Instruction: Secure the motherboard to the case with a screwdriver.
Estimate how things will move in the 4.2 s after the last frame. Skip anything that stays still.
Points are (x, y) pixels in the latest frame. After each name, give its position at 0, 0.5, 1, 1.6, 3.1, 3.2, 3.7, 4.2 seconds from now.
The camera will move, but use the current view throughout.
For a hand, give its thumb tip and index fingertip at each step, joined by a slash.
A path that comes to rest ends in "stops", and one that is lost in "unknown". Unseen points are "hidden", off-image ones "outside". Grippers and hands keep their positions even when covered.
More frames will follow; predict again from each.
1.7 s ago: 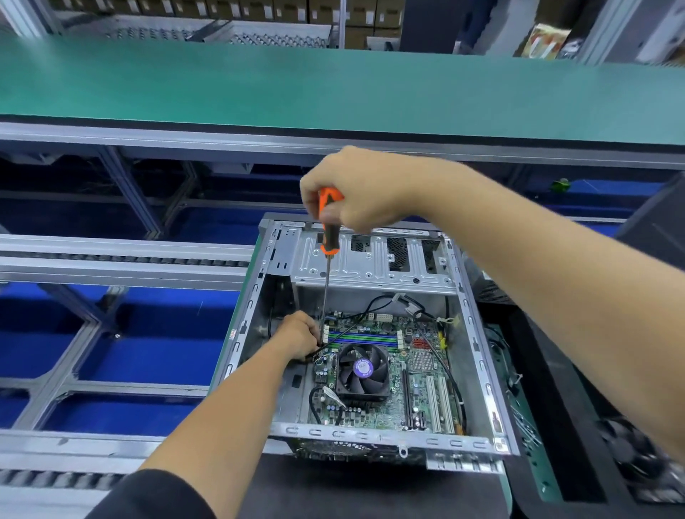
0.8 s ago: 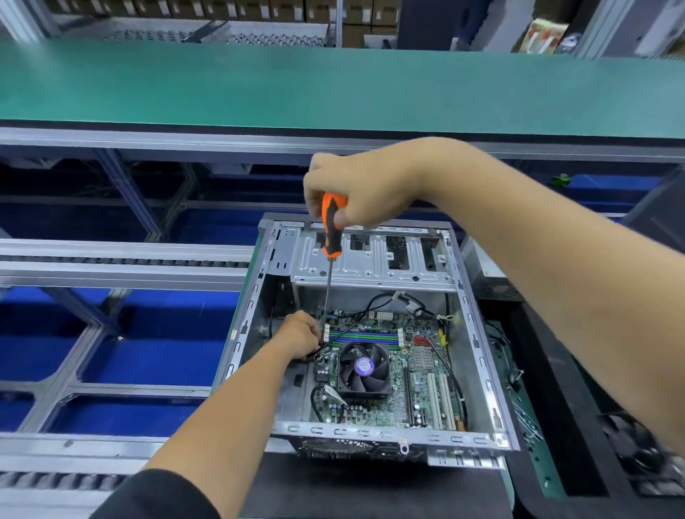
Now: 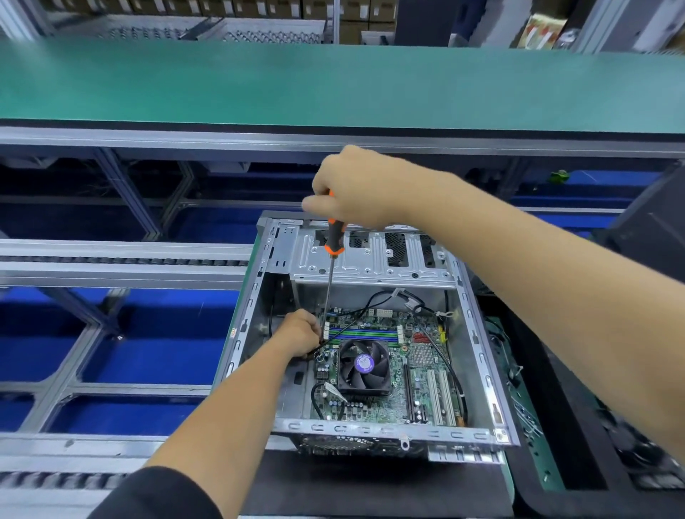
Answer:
orange and black screwdriver: (334, 253) (330, 249) (339, 248) (337, 248) (600, 298) (598, 301) (603, 302) (645, 170)
left hand: (311, 340)/(319, 340) (311, 341)/(317, 340) (312, 340)/(316, 337) (311, 338)/(319, 341) (526, 394)/(524, 394) (521, 393)/(523, 396) (521, 398)/(518, 396) (568, 301)/(573, 299)
right hand: (308, 202)/(342, 205) (336, 210)/(326, 209) (327, 203)/(346, 206) (323, 219)/(334, 206) (588, 256)/(601, 261) (589, 259)/(596, 264) (585, 261)/(608, 268) (651, 96)/(671, 114)

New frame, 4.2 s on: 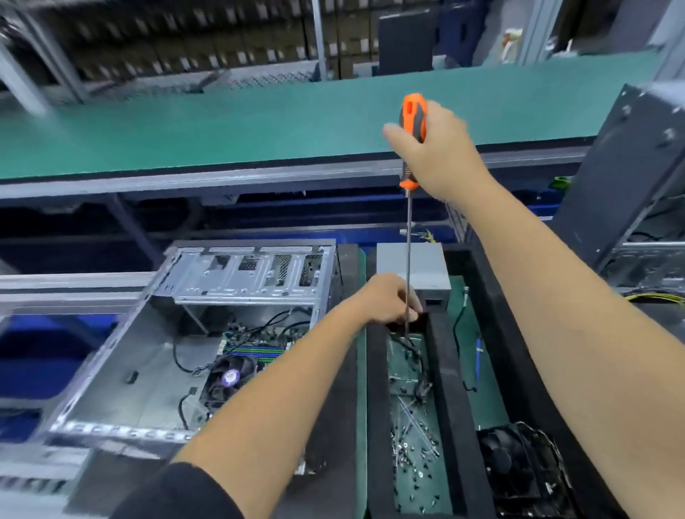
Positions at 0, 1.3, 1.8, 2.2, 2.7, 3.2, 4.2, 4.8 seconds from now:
orange and black screwdriver: (409, 187) (114, 221) (124, 227) (125, 229) (122, 230) (116, 235) (112, 239) (98, 267)
left hand: (411, 315)/(417, 313) (190, 364)/(177, 359) (195, 365)/(176, 361) (192, 363)/(190, 362) (192, 362)/(187, 359) (197, 365)/(190, 365) (193, 372)/(189, 372) (177, 392)/(175, 387)
right hand: (387, 122)/(413, 136) (73, 156)/(107, 170) (92, 166)/(118, 179) (93, 172)/(119, 185) (90, 172)/(116, 185) (86, 175)/(109, 188) (76, 190)/(102, 190) (70, 228)/(89, 228)

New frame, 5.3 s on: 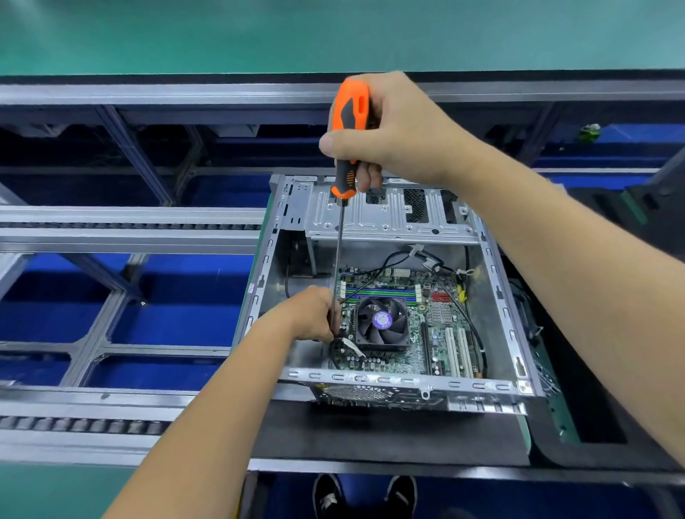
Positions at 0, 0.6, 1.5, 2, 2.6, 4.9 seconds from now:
orange and black screwdriver: (342, 197) (354, 190) (435, 129) (488, 169) (484, 188) (474, 197)
left hand: (327, 337)/(334, 334) (328, 335)/(335, 332) (386, 288)/(382, 283) (439, 283)/(431, 283) (429, 292)/(432, 287) (422, 298)/(422, 292)
right hand: (323, 139)/(343, 144) (337, 128)/(354, 132) (432, 37)/(473, 48) (487, 106)/(504, 111) (481, 130)/(498, 136) (488, 143)/(468, 147)

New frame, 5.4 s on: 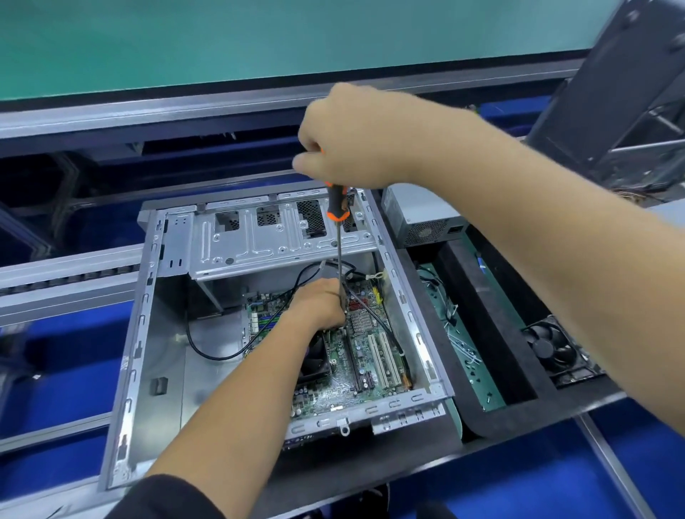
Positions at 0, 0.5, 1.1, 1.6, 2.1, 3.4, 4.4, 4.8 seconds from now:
orange and black screwdriver: (344, 217) (343, 217) (355, 214) (343, 214) (347, 210) (357, 215) (346, 215) (435, 67)
left hand: (338, 312)/(339, 309) (338, 312)/(338, 305) (336, 312)/(337, 300) (337, 312)/(336, 308) (339, 314)/(338, 301) (342, 315)/(339, 296) (351, 311)/(332, 306) (396, 269)/(378, 275)

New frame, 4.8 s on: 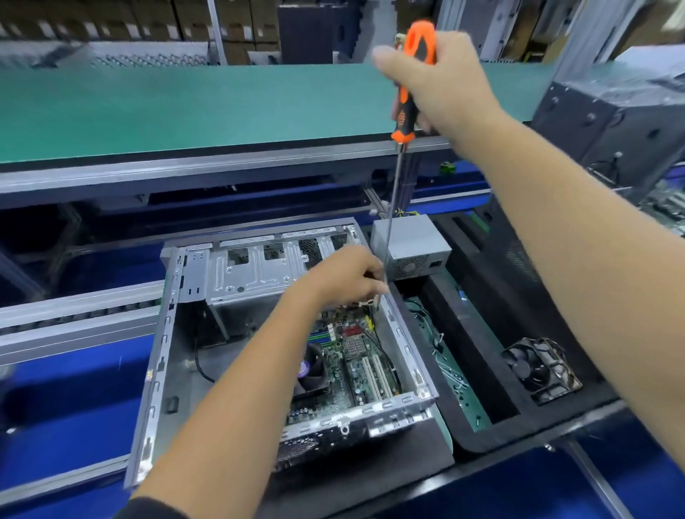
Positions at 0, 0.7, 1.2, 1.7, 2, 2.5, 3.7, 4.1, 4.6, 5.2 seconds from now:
orange and black screwdriver: (402, 140) (508, 246) (496, 268) (511, 237) (536, 127) (366, 117) (359, 183) (359, 219) (380, 232) (376, 231)
left hand: (384, 289)/(370, 294) (472, 353)/(466, 355) (470, 396)/(464, 380) (480, 356)/(485, 360) (473, 278)/(477, 276) (337, 307)/(338, 303) (342, 328)/(331, 330) (356, 335)/(349, 328) (371, 325)/(362, 323) (368, 336)/(367, 329)
right hand: (376, 52)/(403, 78) (494, 216)/(515, 217) (476, 239)/(498, 238) (491, 205)/(516, 206) (531, 72)/(568, 79) (354, 37)/(386, 59) (346, 131)/(367, 140) (335, 179)/(360, 181) (361, 204)/(387, 201) (359, 205)/(383, 200)

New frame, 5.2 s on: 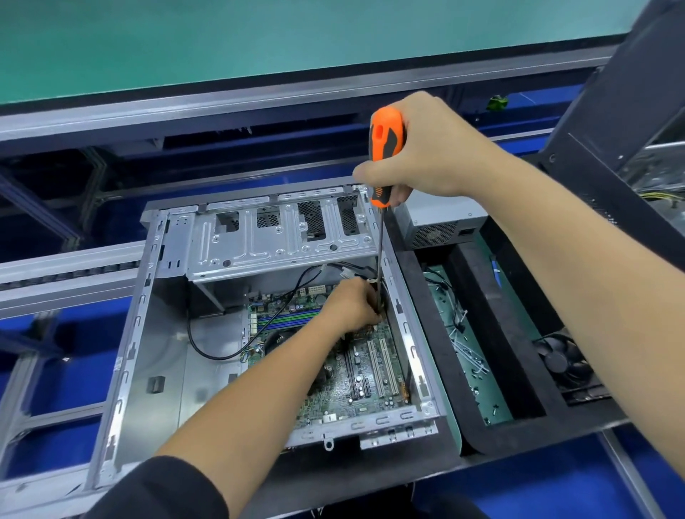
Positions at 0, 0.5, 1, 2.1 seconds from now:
right hand: (358, 169)/(392, 162) (355, 171)/(392, 157) (351, 179)/(387, 167) (345, 174)/(374, 153)

